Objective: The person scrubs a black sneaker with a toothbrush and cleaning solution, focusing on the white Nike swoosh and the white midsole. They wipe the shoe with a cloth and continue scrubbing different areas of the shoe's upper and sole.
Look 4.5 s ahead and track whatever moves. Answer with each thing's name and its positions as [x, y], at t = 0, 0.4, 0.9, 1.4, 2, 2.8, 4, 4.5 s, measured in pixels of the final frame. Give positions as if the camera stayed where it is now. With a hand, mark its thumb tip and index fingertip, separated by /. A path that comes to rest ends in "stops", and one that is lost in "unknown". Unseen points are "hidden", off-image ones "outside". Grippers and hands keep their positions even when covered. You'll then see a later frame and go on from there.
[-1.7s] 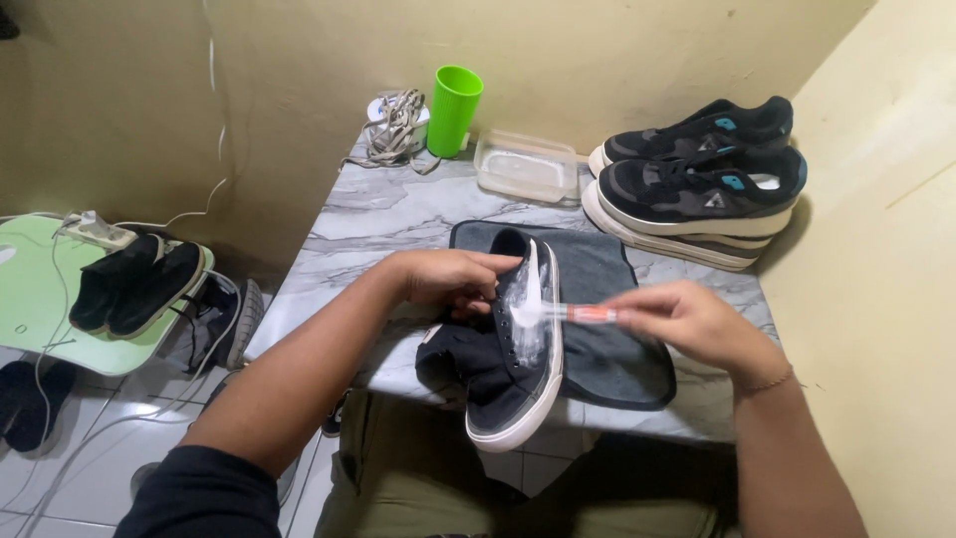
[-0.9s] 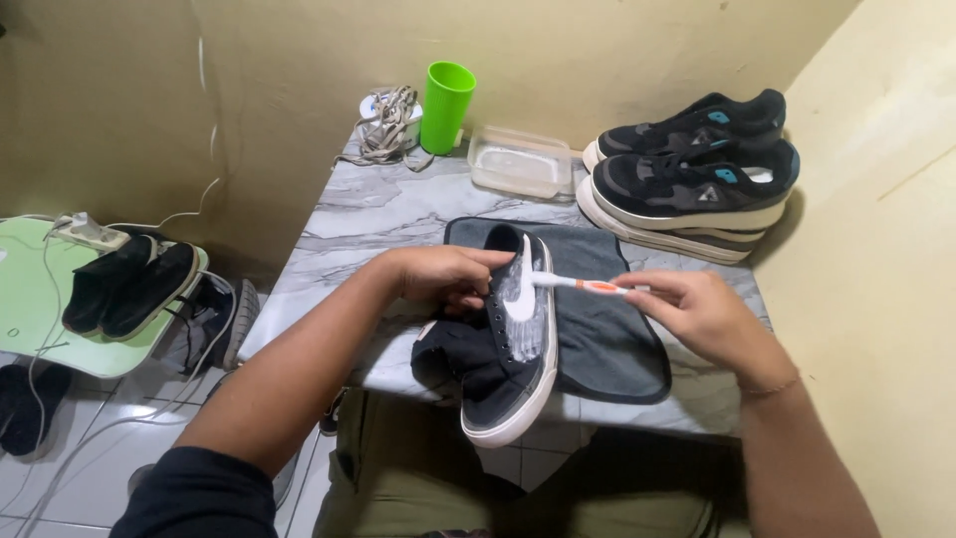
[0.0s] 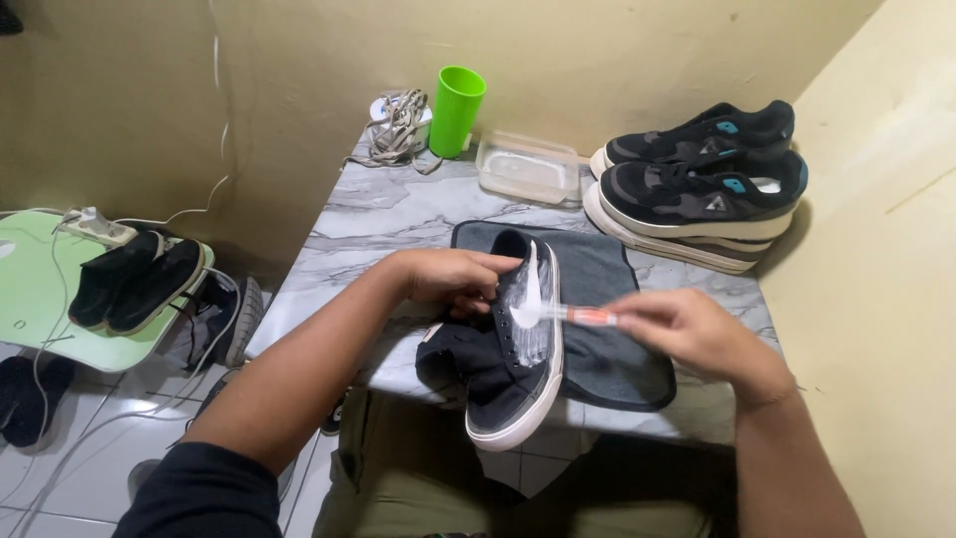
black sneaker with white swoosh: [511, 341] [510, 341] [508, 341] [511, 344] [507, 339] [503, 334] [476, 349] [489, 338]
white and orange toothbrush: [578, 315] [576, 341] [603, 190] [549, 180] [541, 164] stops
gray and yellow cloth: [596, 329] [596, 329] [596, 329] [596, 329] [597, 315] [581, 299] [552, 263] [563, 304]
left hand: [491, 296]/[529, 265] [486, 294]/[538, 270] [494, 294]/[537, 265] [497, 303]/[536, 272] [514, 276]/[511, 289] [517, 250]/[536, 257] [522, 278]/[530, 285] [527, 278]/[535, 291]
right hand: [617, 327]/[600, 317] [621, 342]/[599, 341] [628, 208]/[623, 181] [567, 199]/[579, 154] [586, 283]/[604, 278] [533, 249]/[536, 262] [495, 330]/[496, 326] [544, 373]/[550, 377]

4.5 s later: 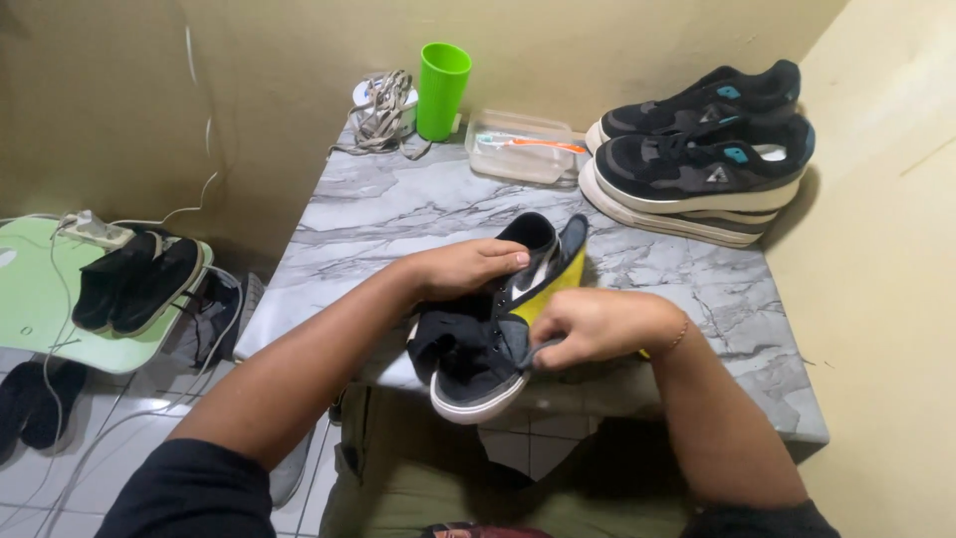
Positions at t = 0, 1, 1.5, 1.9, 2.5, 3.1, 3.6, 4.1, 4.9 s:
black sneaker with white swoosh: [485, 324] [489, 322] [467, 324] [486, 310] [456, 263] [448, 247] [449, 246] [467, 292] [466, 301]
gray and yellow cloth: [548, 290] [577, 316] [538, 296] [635, 286] [608, 291] [551, 331] [558, 311] [583, 311] [583, 311]
left hand: [522, 262]/[531, 274] [527, 257]/[534, 279] [526, 255]/[531, 272] [519, 252]/[514, 266] [472, 184]/[485, 187] [456, 168]/[467, 170] [454, 168]/[466, 168] [497, 223]/[508, 229] [494, 265]/[498, 261]
right hand: [540, 359]/[547, 362] [527, 299]/[529, 299] [519, 389]/[523, 386] [728, 254]/[753, 236] [574, 325]/[569, 322] [594, 293]/[572, 287] [551, 279]/[542, 265] [572, 177]/[560, 156] [585, 173]/[587, 168]

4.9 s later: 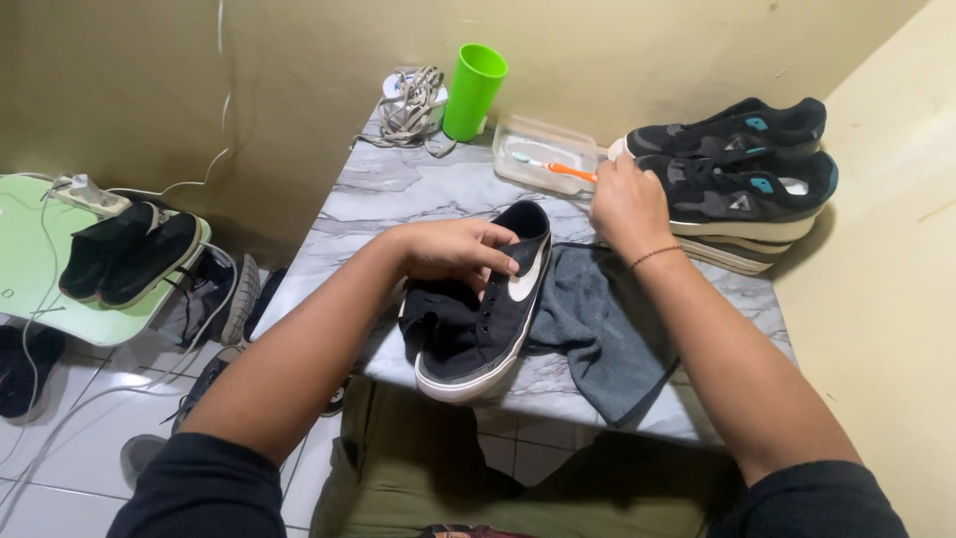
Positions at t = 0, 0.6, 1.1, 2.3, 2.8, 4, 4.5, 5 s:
black sneaker with white swoosh: [484, 305] [484, 304] [497, 277] [503, 286] stops
white and orange toothbrush: [565, 169] [584, 177] [593, 176] [629, 155] [618, 182] [563, 273] [568, 284] [574, 244]
left hand: [515, 271]/[519, 268] [521, 272]/[520, 277] [516, 223]/[521, 230] [501, 290]/[517, 281] [498, 295]/[518, 283] [507, 291]/[524, 283] [499, 290]/[533, 256] [502, 288]/[538, 255]
right hand: [604, 187]/[606, 182] [609, 199]/[607, 198] [620, 202]/[611, 210] [661, 192]/[638, 190] [652, 215]/[635, 209] [593, 275]/[579, 266] [599, 284]/[588, 279] [606, 254]/[595, 246]

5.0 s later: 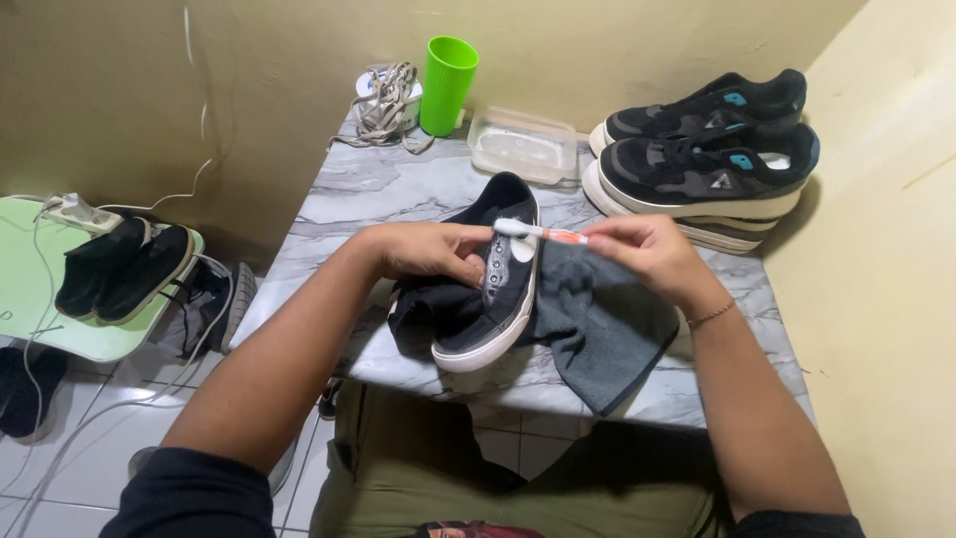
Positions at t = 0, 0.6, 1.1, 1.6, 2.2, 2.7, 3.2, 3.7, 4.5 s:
white and orange toothbrush: [553, 235] [547, 243] [548, 228] [544, 259] [543, 275] [553, 238] [546, 296] stops
right hand: [588, 243]/[577, 235] [581, 254]/[571, 249] [581, 241]/[571, 236] [579, 261]/[565, 258] [576, 276]/[565, 274] [586, 249]/[576, 242] [577, 290]/[568, 291] [575, 299]/[566, 298] [579, 293]/[566, 290]

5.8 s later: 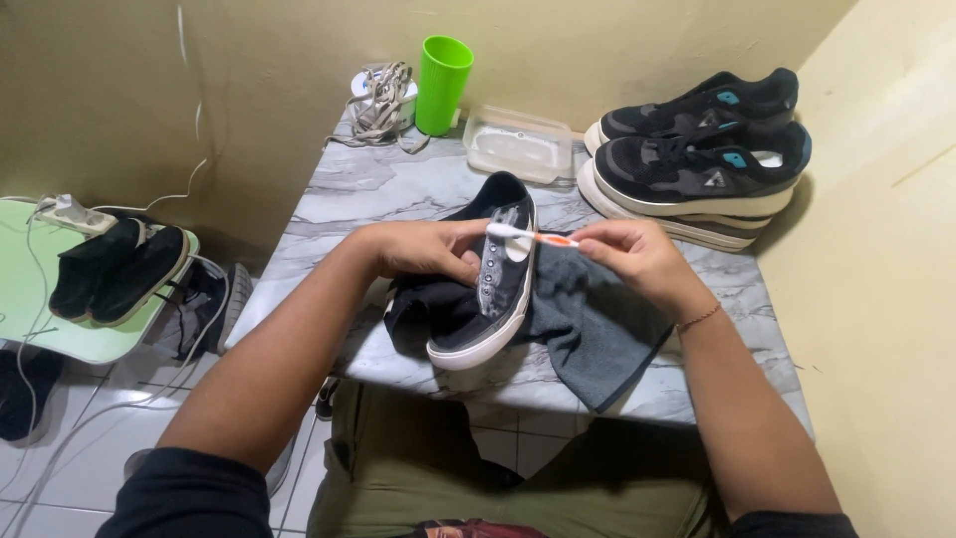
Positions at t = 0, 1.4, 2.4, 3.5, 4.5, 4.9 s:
white and orange toothbrush: [545, 238] [547, 259] [546, 265] [547, 253] [546, 288] [546, 301]
right hand: [578, 249]/[565, 241] [582, 265]/[570, 261] [580, 268]/[570, 264] [580, 257]/[572, 253] [576, 276]/[568, 274] [574, 296]/[566, 294]

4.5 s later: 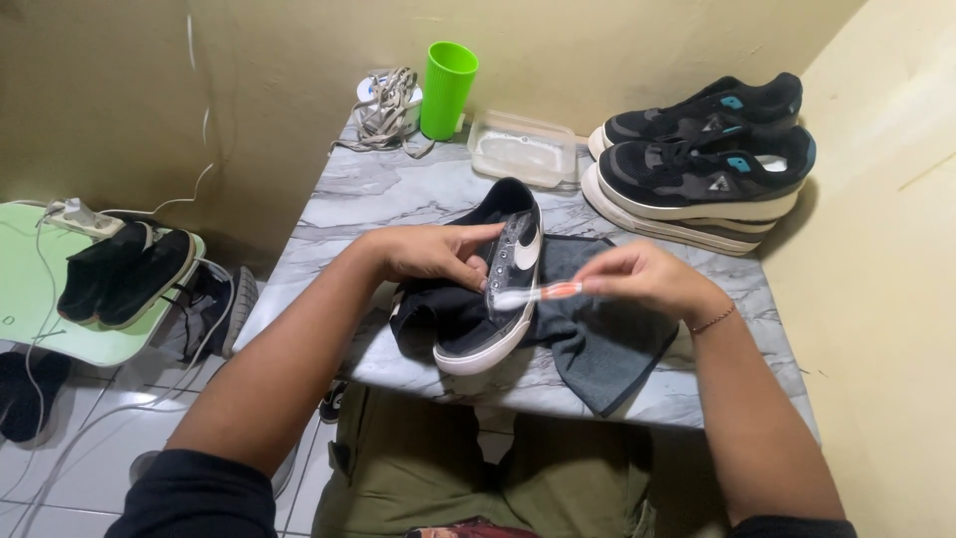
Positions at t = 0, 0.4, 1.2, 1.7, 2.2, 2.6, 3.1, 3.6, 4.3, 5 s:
white and orange toothbrush: [550, 291] [550, 305] [549, 290] [553, 269] [544, 308] [549, 274] [566, 235] [558, 235] [569, 228] [574, 230]
right hand: [580, 280]/[572, 278] [579, 300]/[570, 298] [582, 285]/[571, 283] [586, 270]/[575, 270] [574, 305]/[563, 304] [580, 277]/[570, 272] [599, 245]/[587, 240] [587, 244]/[579, 237] [602, 235]/[592, 230] [609, 234]/[601, 227]

